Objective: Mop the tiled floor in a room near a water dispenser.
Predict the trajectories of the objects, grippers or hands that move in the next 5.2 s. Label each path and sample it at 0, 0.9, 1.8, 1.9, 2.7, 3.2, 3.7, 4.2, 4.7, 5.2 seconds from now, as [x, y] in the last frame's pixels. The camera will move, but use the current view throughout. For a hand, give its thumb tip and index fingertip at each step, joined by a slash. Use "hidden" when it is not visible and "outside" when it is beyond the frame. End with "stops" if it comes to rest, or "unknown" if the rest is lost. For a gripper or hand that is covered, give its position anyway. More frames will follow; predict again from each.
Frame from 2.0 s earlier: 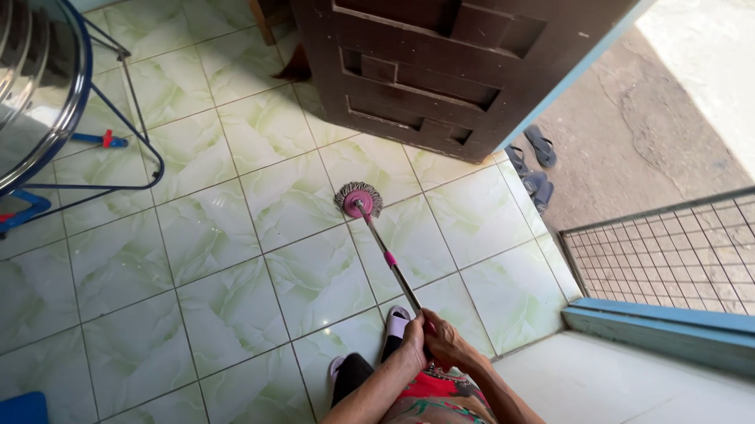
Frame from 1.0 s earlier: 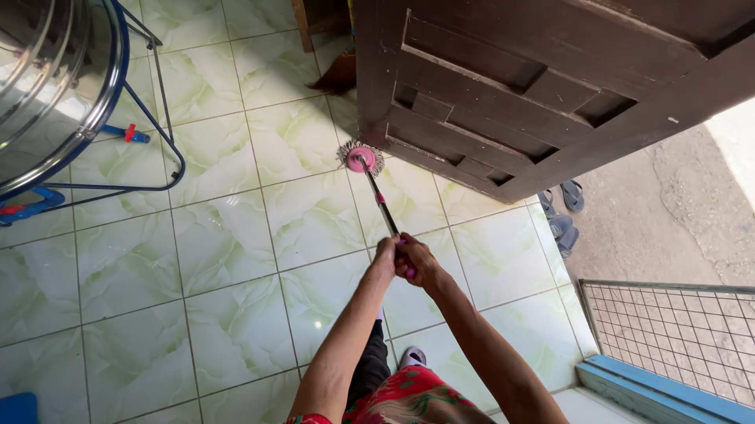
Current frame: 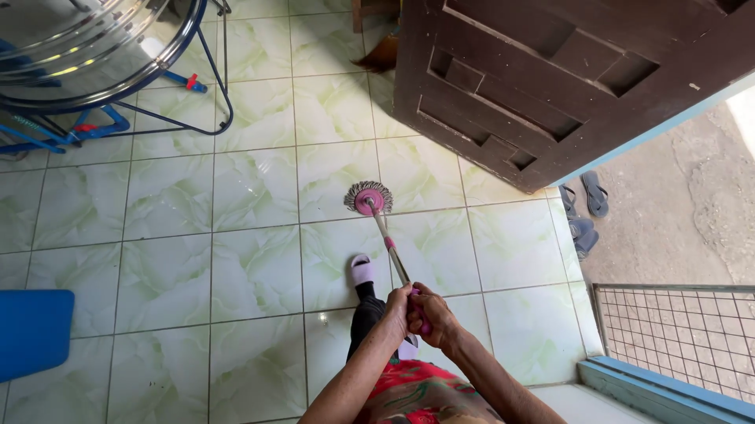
pink spin mop with metal handle: [385, 236] [348, 115] [350, 233] [349, 249] [300, 184] [279, 157] [282, 232] [278, 294] [258, 244] [242, 187]
left hand: [408, 282]/[413, 295] [366, 154]/[367, 163] [380, 275]/[388, 287] [381, 291]/[389, 303] [326, 222]/[331, 229] [302, 198]/[298, 196] [304, 279]/[300, 271] [301, 337]/[305, 329] [283, 287]/[278, 280] [266, 228]/[265, 221]
right hand: [415, 295]/[410, 282] [364, 150]/[360, 145] [385, 286]/[380, 274] [385, 303]/[380, 290] [320, 226]/[316, 218] [292, 197]/[291, 193] [299, 289]/[306, 276] [295, 359]/[291, 346] [276, 297]/[267, 289] [254, 229]/[251, 228]

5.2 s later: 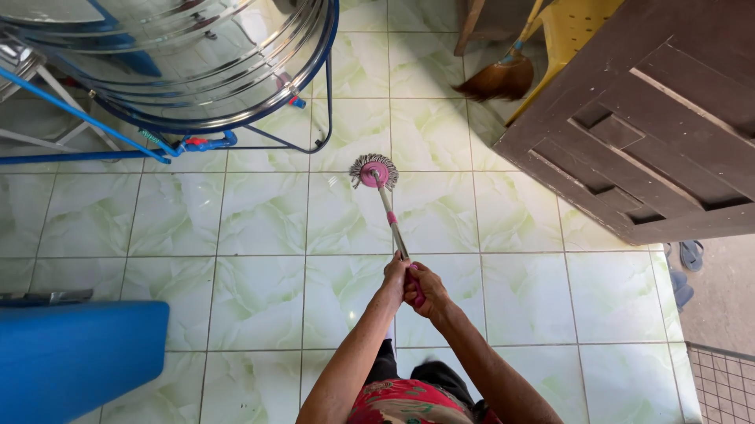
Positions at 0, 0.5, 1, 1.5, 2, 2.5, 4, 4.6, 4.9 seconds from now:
pink spin mop with metal handle: [390, 217] [388, 164] [381, 90] [389, 131] [400, 170] [397, 113] [353, 201] [338, 199] [338, 217]
left hand: [409, 259]/[400, 249] [406, 204]/[399, 197] [406, 116]/[409, 122] [410, 180]/[404, 173] [414, 224]/[410, 215] [411, 153]/[407, 146] [395, 252]/[397, 250] [378, 245]/[382, 242] [385, 265]/[386, 258]
right hand: [412, 265]/[408, 263] [409, 204]/[406, 203] [409, 119]/[411, 121] [413, 179]/[408, 178] [417, 225]/[415, 217] [412, 151]/[413, 153] [401, 256]/[395, 247] [384, 247]/[378, 240] [389, 268]/[382, 260]

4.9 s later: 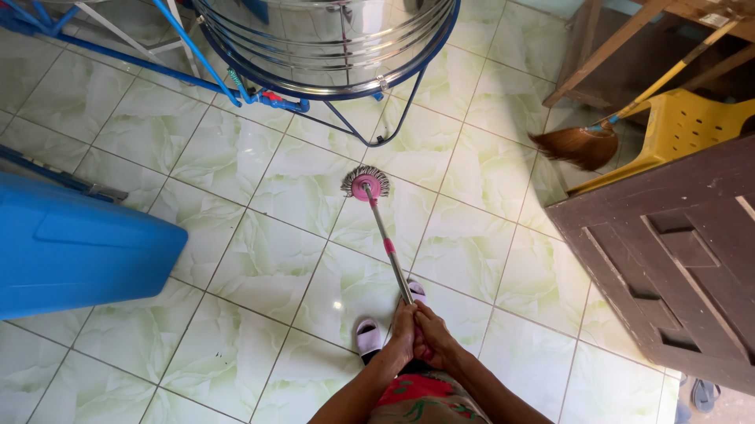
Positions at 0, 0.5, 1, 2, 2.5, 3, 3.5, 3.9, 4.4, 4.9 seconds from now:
pink spin mop with metal handle: [386, 240] [367, 221] [336, 206] [321, 194] [318, 197] [329, 227] [379, 298] [389, 303] [405, 243] [417, 214]
left hand: [413, 306]/[417, 298] [384, 278]/[377, 269] [343, 258]/[344, 252] [315, 260]/[314, 254] [312, 263]/[312, 253] [328, 294]/[324, 283] [375, 362]/[378, 361] [380, 360]/[386, 351] [397, 292]/[397, 297] [426, 277]/[427, 279]
right hand: [418, 312]/[413, 300] [389, 282]/[386, 271] [346, 267]/[346, 256] [317, 267]/[319, 258] [315, 266]/[319, 258] [328, 300]/[321, 295] [377, 377]/[368, 384] [377, 381]/[384, 362] [395, 304]/[400, 288] [428, 282]/[422, 280]

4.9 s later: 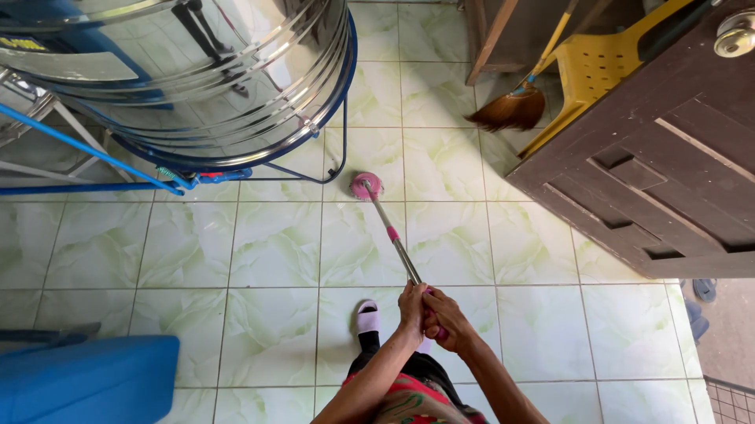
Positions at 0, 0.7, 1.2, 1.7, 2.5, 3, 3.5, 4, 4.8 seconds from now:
pink spin mop with metal handle: [390, 231] [339, 180] [327, 181] [309, 153] [326, 172] [335, 166] [332, 180] [325, 173] [323, 182]
left hand: [423, 285]/[424, 286] [375, 218]/[377, 225] [356, 222]/[361, 223] [332, 187]/[338, 190] [345, 218]/[349, 218] [348, 213]/[354, 215] [347, 236]/[346, 234] [341, 223]/[348, 221] [346, 226]/[351, 227]
right hand: [426, 289]/[420, 290] [380, 225]/[373, 226] [362, 223]/[363, 219] [337, 187]/[338, 184] [349, 223]/[350, 217] [352, 218]/[353, 215] [349, 234]/[351, 233] [344, 228]/[350, 225] [346, 228]/[351, 217]

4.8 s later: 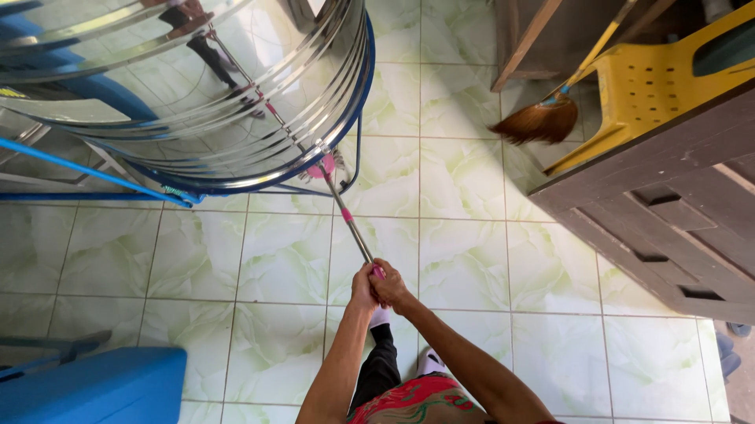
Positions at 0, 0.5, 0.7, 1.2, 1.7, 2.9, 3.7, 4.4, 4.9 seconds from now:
pink spin mop with metal handle: [347, 216] [384, 243] [418, 260] [430, 331] [378, 299] [309, 292] [273, 329] [217, 301] [202, 282]
left hand: [369, 262]/[374, 263] [429, 297]/[439, 298] [475, 320]/[486, 324] [477, 352]/[491, 352] [429, 335]/[441, 342] [344, 348]/[358, 350] [320, 377]/[330, 384] [267, 363]/[281, 370] [251, 332]/[263, 345]
right hand: [371, 272]/[375, 257] [442, 324]/[437, 299] [492, 358]/[482, 326] [503, 404]/[492, 384] [439, 353]/[429, 346] [344, 365]/[340, 349] [313, 404]/[316, 388] [237, 387]/[245, 373] [226, 353]/[227, 345]

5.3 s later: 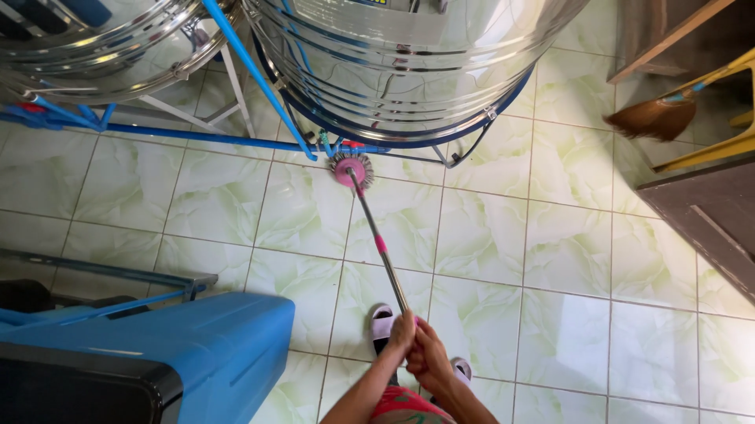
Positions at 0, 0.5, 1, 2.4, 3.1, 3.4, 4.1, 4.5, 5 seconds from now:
pink spin mop with metal handle: [379, 243] [391, 213] [464, 265] [569, 341] [598, 308] [583, 326] [656, 349] [648, 375] [725, 379]
left hand: [409, 307]/[415, 325] [409, 269]/[414, 287] [472, 333]/[473, 354] [515, 382]/[499, 397] [531, 322]/[526, 329] [522, 359]/[522, 357] [599, 378]/[590, 379] [579, 376]/[581, 388] [657, 381]/[660, 394]
right hand: [417, 327]/[411, 317] [415, 284]/[414, 279] [490, 362]/[485, 350] [535, 413]/[535, 406] [572, 360]/[553, 352] [520, 326]/[515, 330] [601, 354]/[602, 356] [593, 378]/[591, 373] [675, 385]/[671, 383]

